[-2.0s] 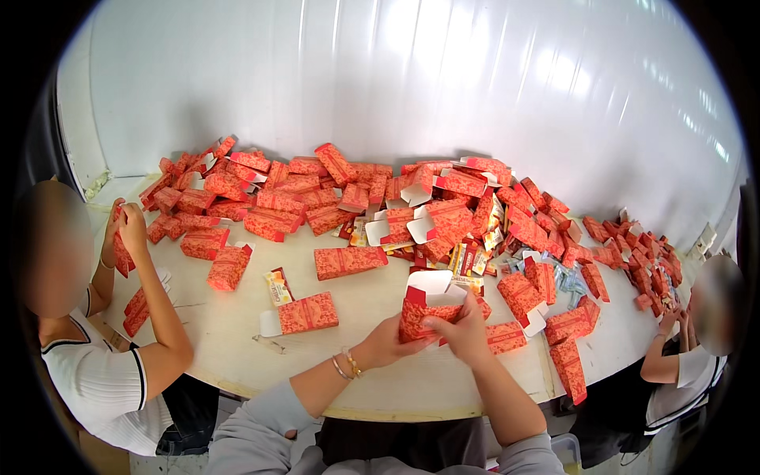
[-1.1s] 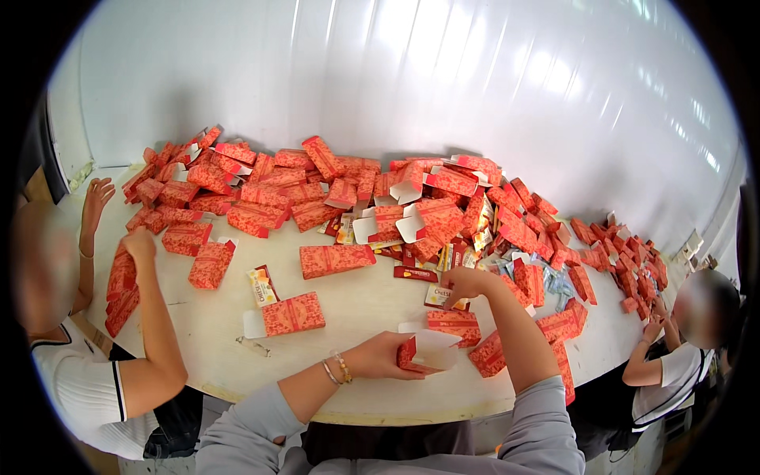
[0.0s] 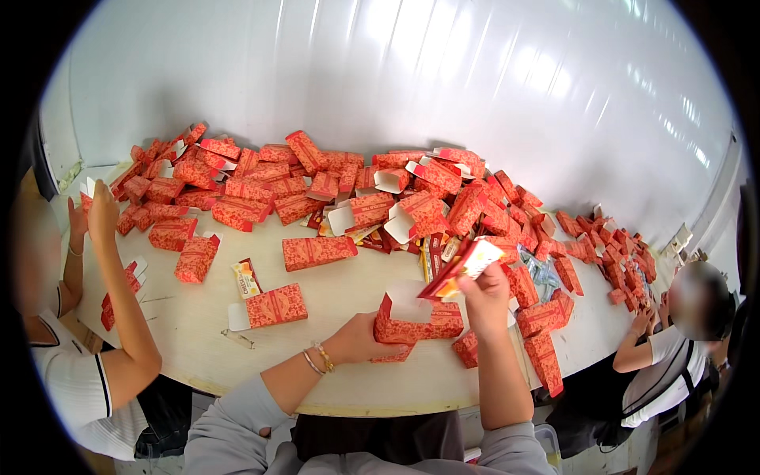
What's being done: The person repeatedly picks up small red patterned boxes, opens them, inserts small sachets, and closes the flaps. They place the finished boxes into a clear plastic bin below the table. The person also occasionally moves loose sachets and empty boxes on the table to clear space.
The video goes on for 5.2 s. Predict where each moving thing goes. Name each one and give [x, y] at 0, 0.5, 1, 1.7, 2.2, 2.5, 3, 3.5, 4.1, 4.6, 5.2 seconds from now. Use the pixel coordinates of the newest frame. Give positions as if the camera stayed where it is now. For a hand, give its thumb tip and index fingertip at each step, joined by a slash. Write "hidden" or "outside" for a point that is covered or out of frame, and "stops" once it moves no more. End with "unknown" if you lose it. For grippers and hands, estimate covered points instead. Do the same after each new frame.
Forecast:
red patterned box: [399, 325] [395, 332] [393, 333] [395, 334] [396, 334] [397, 335] [399, 334] [402, 331] [408, 343] [408, 342] [401, 343]
bunch of red and yellow sachets: [463, 268] [401, 308] [397, 315] [399, 318] [401, 318] [402, 320] [404, 319] [405, 324] [409, 329] stops
left hand: [403, 354]/[402, 327] [403, 351]/[399, 328] [402, 354]/[399, 332] [403, 355]/[401, 334] [404, 354]/[403, 333] [403, 355]/[403, 335] [402, 358]/[403, 334] [405, 359]/[407, 332] [410, 372]/[417, 340] [412, 367]/[415, 336] [410, 366]/[411, 337]
right hand: [453, 277]/[457, 254] [410, 301]/[417, 273] [514, 230]/[520, 225] [484, 255]/[484, 244] [492, 247]/[492, 237] [483, 242]/[486, 225] [500, 231]/[500, 226] [482, 241]/[485, 240] [432, 333]/[427, 320] [422, 316]/[424, 306] [413, 326]/[414, 317]

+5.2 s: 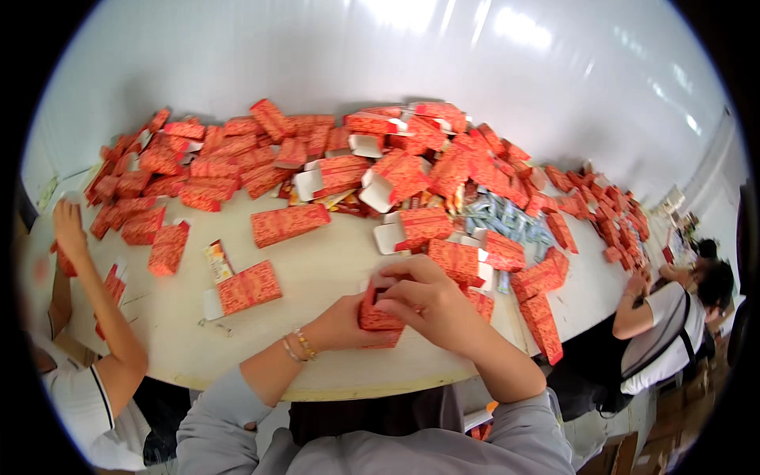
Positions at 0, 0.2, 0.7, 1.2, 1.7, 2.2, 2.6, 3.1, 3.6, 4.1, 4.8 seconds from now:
bunch of pale blue sachets: hidden hidden hidden hidden [492, 184] [417, 296] [408, 293] [406, 298] [392, 301] [391, 299] [441, 278]
left hand: [393, 342]/[392, 309] [389, 341]/[389, 307] [385, 340]/[387, 310] [386, 341]/[389, 308] [390, 342]/[394, 307] [395, 341]/[398, 309] [394, 342]/[396, 310] [394, 340]/[396, 307] [394, 338]/[396, 306] [394, 340]/[393, 305] [388, 343]/[380, 297]
right hand: [387, 301]/[388, 290] [472, 246]/[470, 238] [499, 223]/[500, 215] [475, 203]/[469, 200] [484, 195]/[486, 190] [406, 305]/[408, 278] [408, 302]/[410, 276] [418, 300]/[423, 284] [408, 303]/[411, 288] [404, 298]/[409, 287] [450, 280]/[464, 275]

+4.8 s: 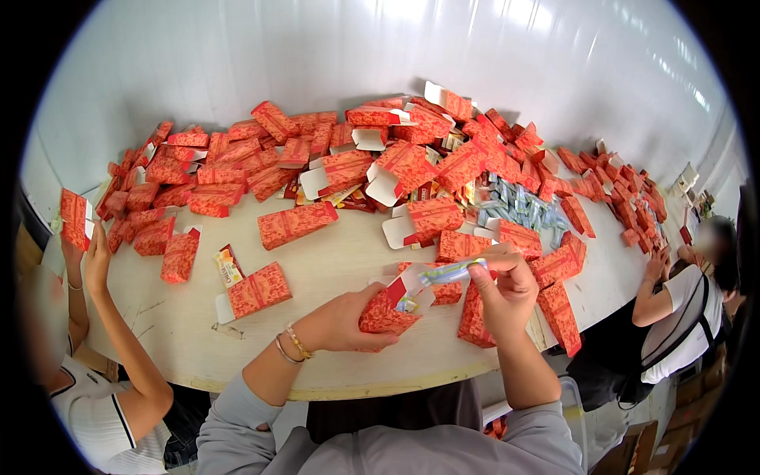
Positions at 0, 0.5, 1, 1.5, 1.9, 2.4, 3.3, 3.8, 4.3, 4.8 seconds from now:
red patterned box: [388, 311] [368, 299] [384, 301] [380, 308] [375, 309] [376, 311] [379, 309] [380, 309] [368, 302] [465, 405]
bunch of pale blue sachets: [446, 273] [429, 287] [394, 297] [380, 309] [378, 306] hidden hidden hidden hidden hidden
left hand: [396, 342]/[388, 294] [377, 333]/[371, 278] [391, 331]/[397, 288] [365, 321]/[386, 270] [360, 299]/[381, 266] [375, 300]/[376, 286] [377, 302]/[372, 294] [376, 304]/[370, 301] [382, 312]/[364, 294] [349, 292]/[362, 278]
right hand: [456, 275]/[470, 269] [444, 288]/[455, 281] [414, 310]/[414, 290] [401, 314]/[401, 286] [385, 317]/[388, 291] [388, 314]/[392, 304] [388, 307]/[387, 291] [386, 321]/[383, 295] [382, 321]/[374, 296] [472, 410]/[473, 402]

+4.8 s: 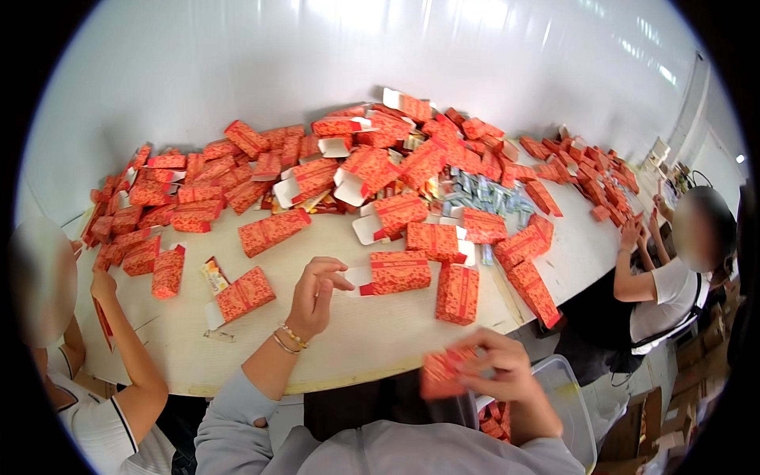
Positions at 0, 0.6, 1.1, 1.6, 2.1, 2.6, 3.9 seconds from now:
red patterned box: [399, 272] [399, 272] [399, 272] [399, 272] [399, 272] [372, 258] [364, 273]
bunch of red and yellow sachets: hidden hidden hidden hidden [378, 168] [423, 207] [355, 275]
red patterned box: [370, 170] [370, 170] [370, 170] [347, 183] [327, 186] stops
left hand: [329, 281]/[339, 268] [353, 285]/[351, 275] [354, 284]/[353, 280] [358, 287]/[354, 275] [364, 306]/[365, 282] [340, 275]/[335, 263] [371, 298]/[350, 264]
right hand: [456, 378]/[454, 368] [492, 412]/[496, 404] [391, 207]/[382, 201] [378, 191]/[367, 190] [382, 185]/[383, 160] [405, 211]/[408, 206] [358, 263]/[383, 232]

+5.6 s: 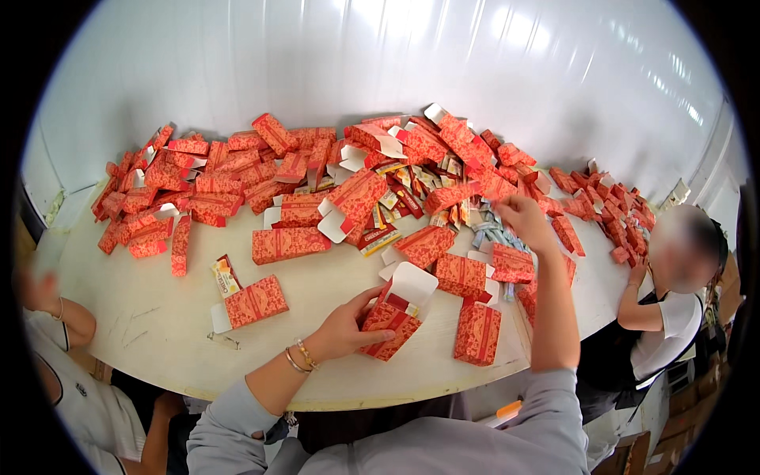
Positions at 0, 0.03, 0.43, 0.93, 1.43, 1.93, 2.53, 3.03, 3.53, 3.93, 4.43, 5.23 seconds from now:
red patterned box: [393, 318] [395, 319] [397, 328] [397, 327] [391, 321] [388, 319] [388, 318] [394, 318] [397, 330] [414, 328] [408, 337] [410, 326]
small dark red sachet: [496, 207] [489, 214] [424, 313] hidden hidden hidden hidden hidden hidden hidden hidden hidden
bunch of pale blue sachets: hidden hidden hidden hidden hidden hidden [516, 218] [498, 261] [444, 320] [452, 313] [420, 329] [421, 322]
left hand: [393, 334]/[385, 286] [394, 336]/[386, 287] [397, 346]/[391, 292] [399, 344]/[391, 292] [392, 337]/[382, 286] [390, 336]/[377, 288] [388, 332]/[376, 284] [395, 341]/[385, 287] [412, 350]/[397, 292] [421, 345]/[395, 288] [414, 348]/[401, 301] [412, 342]/[394, 291]
right hand: [497, 212]/[497, 216] [496, 224]/[494, 227] [433, 318]/[438, 311] [423, 302]/[422, 284] [447, 275]/[446, 260] [498, 227]/[508, 213] [510, 220]/[517, 217] [502, 267]/[495, 256] [443, 336]/[437, 315] [461, 326]/[456, 303] [433, 326]/[418, 318] [442, 330]/[434, 320]

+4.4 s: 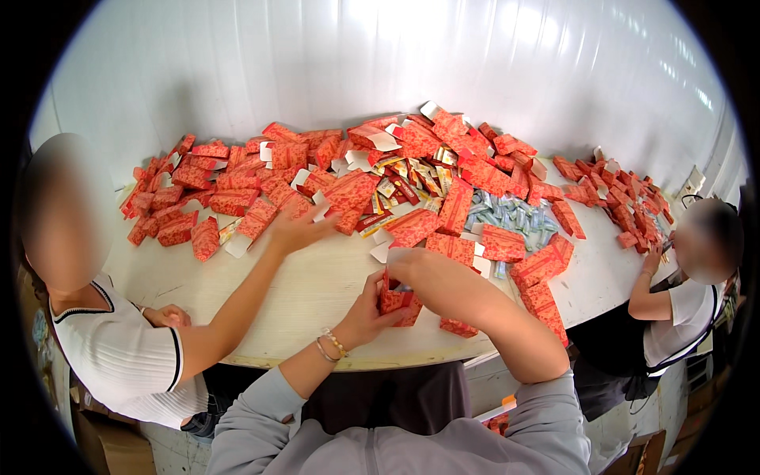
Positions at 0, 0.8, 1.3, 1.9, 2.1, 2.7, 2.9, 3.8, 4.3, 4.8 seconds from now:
red patterned box: [399, 302] [400, 291] [395, 296] [384, 296] [382, 293] [384, 302] [383, 305] [385, 299] [444, 396] hidden
left hand: [404, 311]/[393, 270] [402, 306]/[386, 262] [393, 302]/[395, 277] [377, 289]/[382, 275] [373, 286]/[375, 267] [376, 287]/[379, 278] [377, 292]/[378, 283] [384, 299]/[383, 293] [365, 285]/[375, 275] [389, 298]/[390, 289]
right hand: [411, 283]/[398, 276] [420, 288]/[413, 280] [406, 294]/[419, 265] [390, 291]/[394, 272] [386, 286]/[387, 266] [387, 293]/[384, 278] [388, 294]/[384, 283] [381, 307]/[387, 296] [451, 414]/[447, 395] [509, 437]/[513, 426]

